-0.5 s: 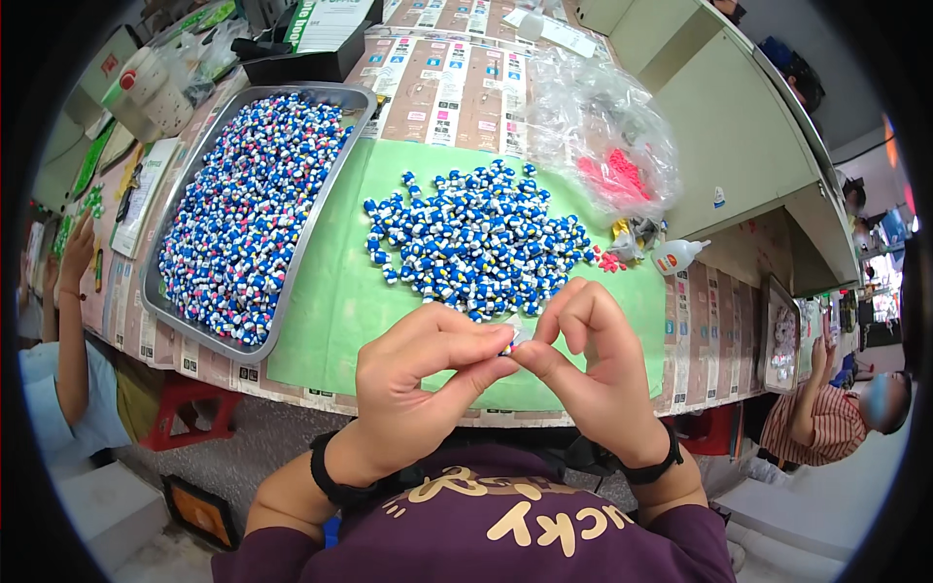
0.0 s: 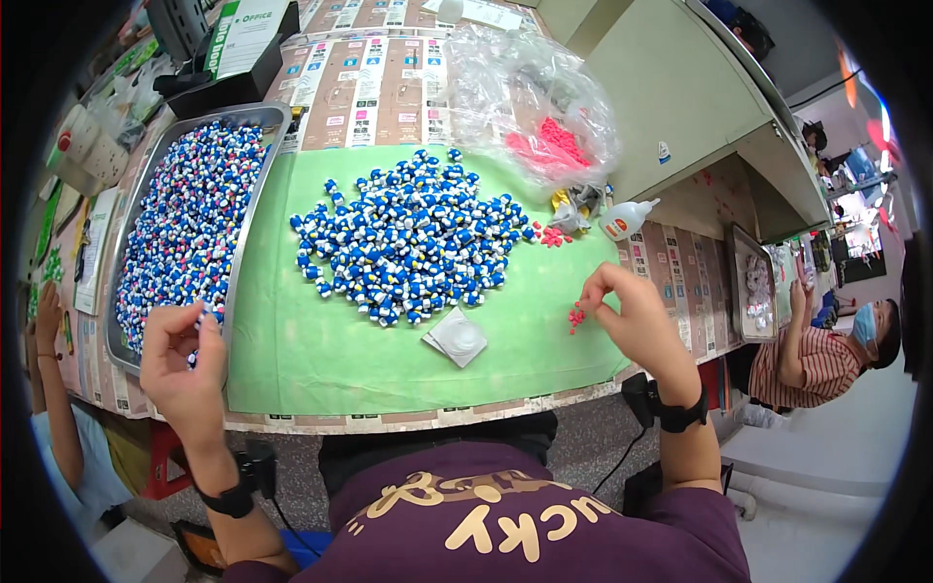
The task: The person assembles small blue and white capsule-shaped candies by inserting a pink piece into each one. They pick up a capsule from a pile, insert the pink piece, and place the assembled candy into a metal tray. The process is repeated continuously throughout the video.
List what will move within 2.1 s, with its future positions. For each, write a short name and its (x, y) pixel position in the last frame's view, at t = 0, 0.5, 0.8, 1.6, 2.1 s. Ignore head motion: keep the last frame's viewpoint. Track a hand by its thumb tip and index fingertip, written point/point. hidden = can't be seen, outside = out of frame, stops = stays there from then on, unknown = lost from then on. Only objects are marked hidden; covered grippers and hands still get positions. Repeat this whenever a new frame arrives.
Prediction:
blue and white capsule candy: hidden hidden (322, 291) (349, 308) (371, 322)
left hand: (208, 320)/(200, 307) (319, 303)/(321, 282) (317, 304)/(319, 284) (464, 378)/(472, 377) (372, 337)/(380, 308)
right hand: (592, 301)/(599, 297) (576, 309)/(577, 304) (572, 310)/(571, 311) (493, 396)/(507, 399) (501, 326)/(496, 328)

